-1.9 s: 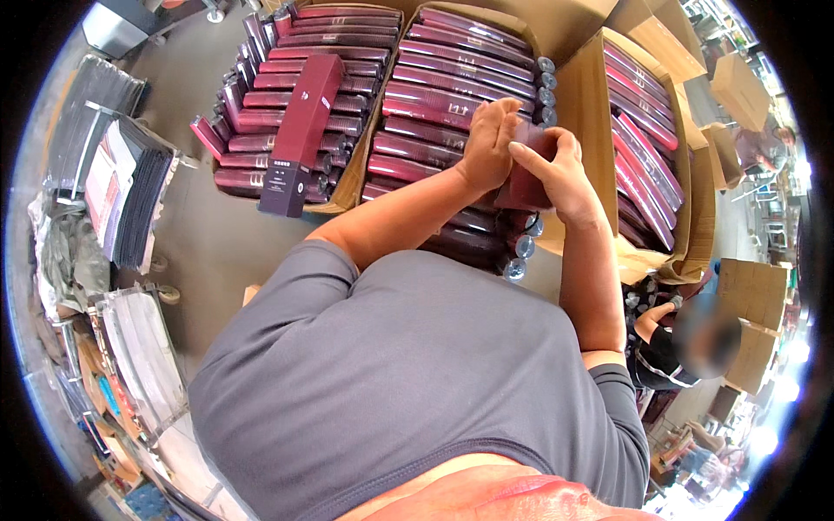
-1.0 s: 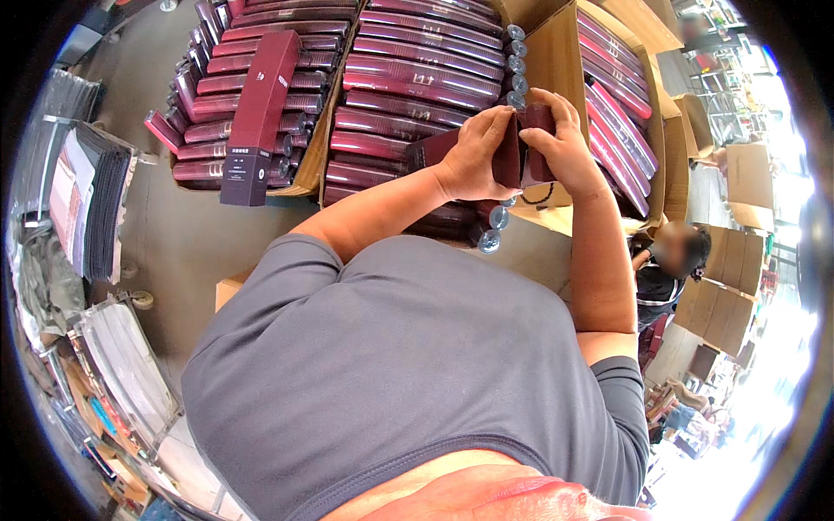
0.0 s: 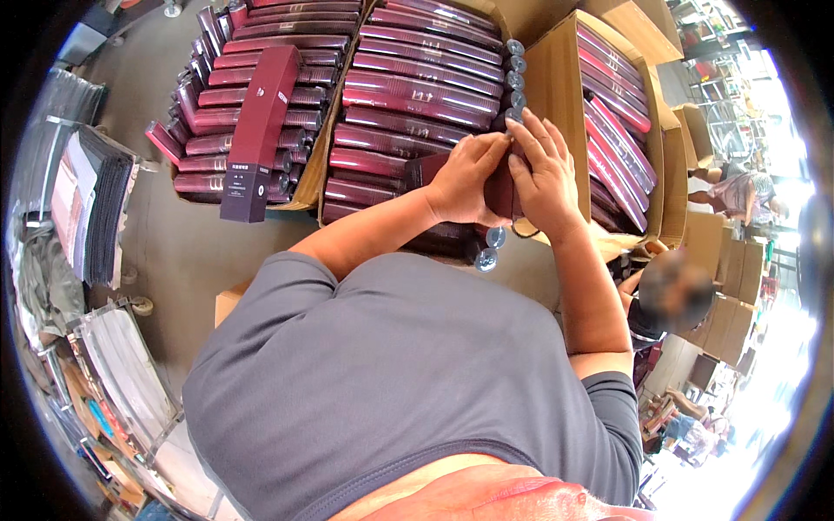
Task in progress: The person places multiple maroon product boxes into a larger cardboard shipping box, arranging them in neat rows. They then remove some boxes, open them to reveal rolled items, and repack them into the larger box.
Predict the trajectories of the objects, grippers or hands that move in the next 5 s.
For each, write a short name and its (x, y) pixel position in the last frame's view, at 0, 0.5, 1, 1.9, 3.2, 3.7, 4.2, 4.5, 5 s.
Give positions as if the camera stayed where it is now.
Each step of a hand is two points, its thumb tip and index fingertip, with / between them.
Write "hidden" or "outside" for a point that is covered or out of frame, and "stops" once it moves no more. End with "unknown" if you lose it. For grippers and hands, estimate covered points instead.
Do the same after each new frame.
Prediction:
maroon KEFAN product box: (485, 177) (487, 169) (444, 179) (163, 124) (230, 107) stops
maroon KEFAN product box: hidden hidden hidden hidden (545, 405) (540, 413) (574, 411) (584, 339) (513, 226)
shrink-wrapped maroon rolled mat: (388, 165) (388, 165) (388, 165) (388, 165) (388, 165) (388, 165) (388, 165) (388, 165) (415, 172)
left hand: (505, 217)/(514, 138) (509, 217)/(514, 135) (515, 217)/(533, 156) (147, 46)/(157, 50) (380, 224)/(381, 196) (376, 248)/(369, 223) (410, 175)/(413, 153) (411, 175)/(419, 158) (414, 181)/(420, 160)
right hand: (516, 157)/(513, 122) (521, 142)/(521, 115) (472, 160)/(504, 115) (458, 226)/(455, 232) (548, 385)/(553, 385) (533, 408)/(531, 409) (601, 436)/(603, 432) (638, 412)/(636, 411) (652, 293)/(638, 289)

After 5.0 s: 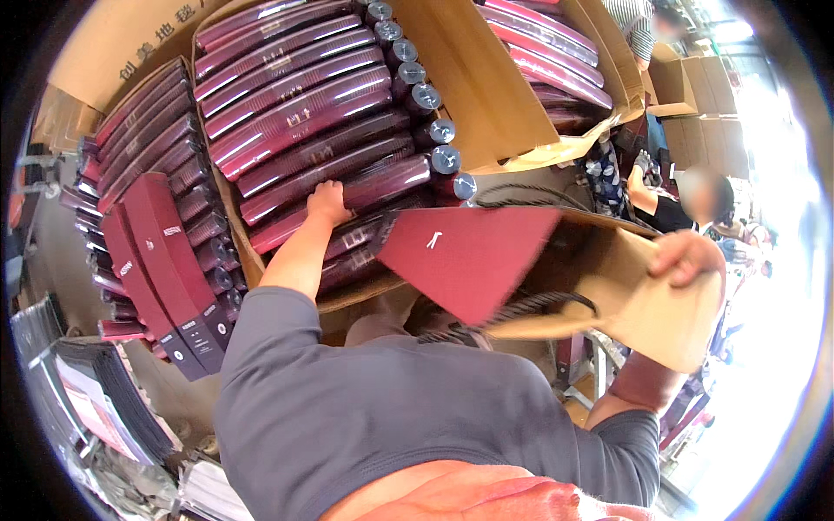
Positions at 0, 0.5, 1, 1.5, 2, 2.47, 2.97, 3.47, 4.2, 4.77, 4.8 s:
maroon KEFAN product box: (489, 260) (525, 309) (541, 314) (564, 338) (549, 353) (528, 317) (545, 319) (519, 310) (524, 302) (527, 290) (527, 290)
shrink-wrapped maroon rolled mat: (344, 202) (42, 273) hidden hidden (359, 291) (511, 298) hidden hidden hidden hidden hidden
right hand: (699, 302)/(675, 275) (595, 273)/(598, 251) (572, 247)/(581, 236) (582, 258)/(587, 248) (579, 295)/(595, 281) (574, 339)/(576, 322) (591, 268)/(540, 217) (557, 268)/(532, 216) (549, 258)/(525, 210) (513, 216)/(497, 186) (512, 214)/(495, 186)

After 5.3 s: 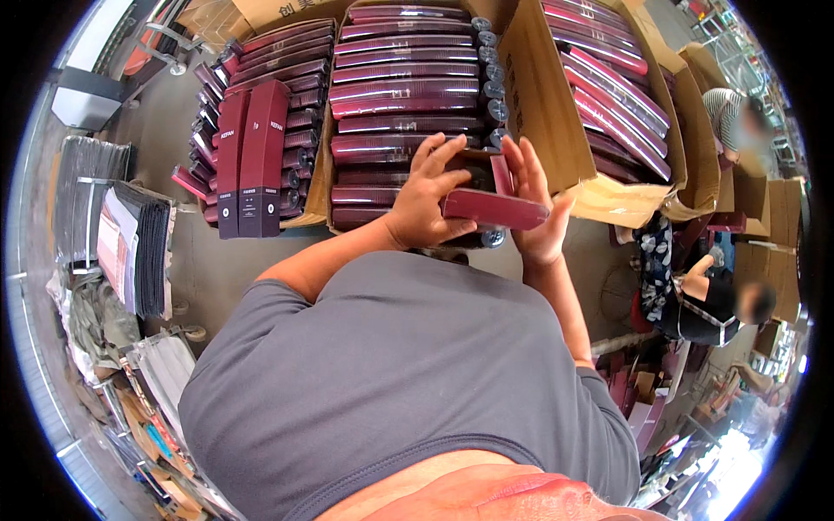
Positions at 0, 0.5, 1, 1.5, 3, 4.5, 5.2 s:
maroon KEFAN product box: (486, 195) (491, 190) (485, 210) (485, 206) (464, 231) (481, 234) (486, 230)
left hand: (477, 225)/(469, 178) (462, 185)/(472, 158) (473, 180)/(476, 164) (466, 171)/(475, 165) (442, 209)/(440, 198) (433, 242)/(478, 182) (505, 208)/(521, 194)
right hand: (576, 196)/(525, 140) (531, 179)/(512, 156) (524, 185)/(519, 174) (516, 170)/(507, 168) (484, 194)/(478, 188) (510, 189)/(508, 183) (532, 186)/(539, 180)

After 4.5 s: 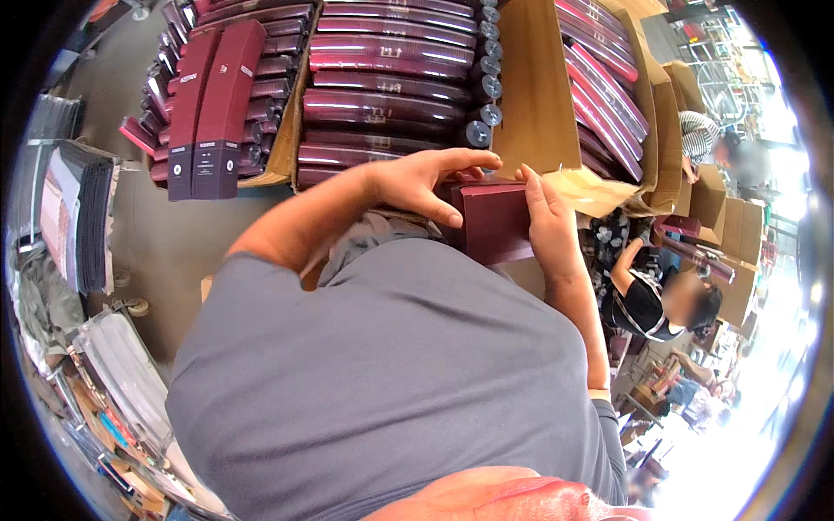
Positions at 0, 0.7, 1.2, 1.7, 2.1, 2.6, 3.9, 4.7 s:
maroon KEFAN product box: (188, 107) (188, 107) (188, 107) (188, 107) (188, 107) (185, 121) (204, 131) (228, 132)
maroon KEFAN product box: (225, 104) (225, 104) (225, 104) (225, 104) (225, 104) (225, 104) (230, 110) (243, 109)
maroon KEFAN product box: (490, 219) (488, 213) (501, 163) (278, 82) (239, 101) (244, 106) (264, 91) (252, 81)
left hand: (460, 228)/(498, 165) (522, 197)/(533, 183) (465, 204)/(463, 135) (298, 61)/(255, 53) (256, 90)/(230, 80) (176, 124)/(171, 135) (187, 140)/(206, 135) (211, 143)/(210, 137)
right hand: (529, 179)/(520, 170) (543, 176)/(547, 171) (514, 183)/(546, 170) (326, 107)/(351, 83) (409, 230)/(422, 227) (266, 98)/(287, 91) (277, 81)/(284, 83) (290, 57)/(296, 65)

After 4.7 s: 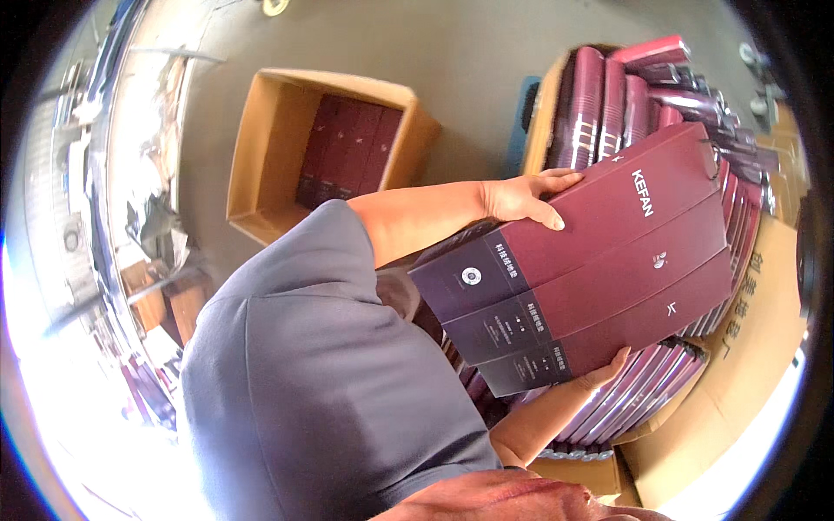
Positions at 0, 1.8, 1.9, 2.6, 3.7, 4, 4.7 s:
maroon KEFAN product box: (573, 219) (333, 130) stops
maroon KEFAN product box: (593, 276) (361, 136) stops
maroon KEFAN product box: (619, 326) (396, 146) (398, 148) (367, 148) (396, 140) stops
left hand: (560, 229)/(579, 182) (282, 147)/(274, 133) (284, 154)/(282, 146) (300, 184)/(302, 164) (365, 156)/(333, 146) (364, 157)/(331, 143) (325, 148)/(321, 136)
right hand: (627, 346)/(620, 323) (405, 134)/(422, 140) (402, 135)/(421, 139) (427, 256)/(443, 244) (369, 181)/(362, 162) (374, 183)/(365, 164) (381, 182)/(377, 160)

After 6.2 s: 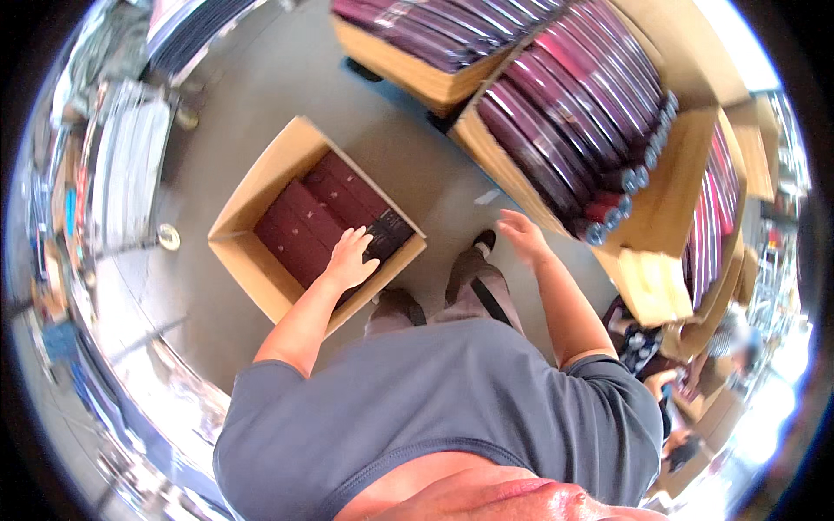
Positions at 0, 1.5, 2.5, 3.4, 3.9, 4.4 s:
maroon KEFAN product box: hidden (507, 413) (602, 385) (680, 162) (676, 161) (672, 163)
shrink-wrapped maroon rolled mat: hidden (536, 131) (537, 161) hidden hidden hidden
left hand: (374, 264)/(368, 238) (528, 156)/(546, 136) (545, 197)/(560, 187) unknown
right hand: (499, 225)/(502, 212) (523, 385)/(516, 408) (601, 421)/(596, 414) (700, 181)/(689, 171) (706, 163)/(693, 154) (695, 171)/(680, 168)

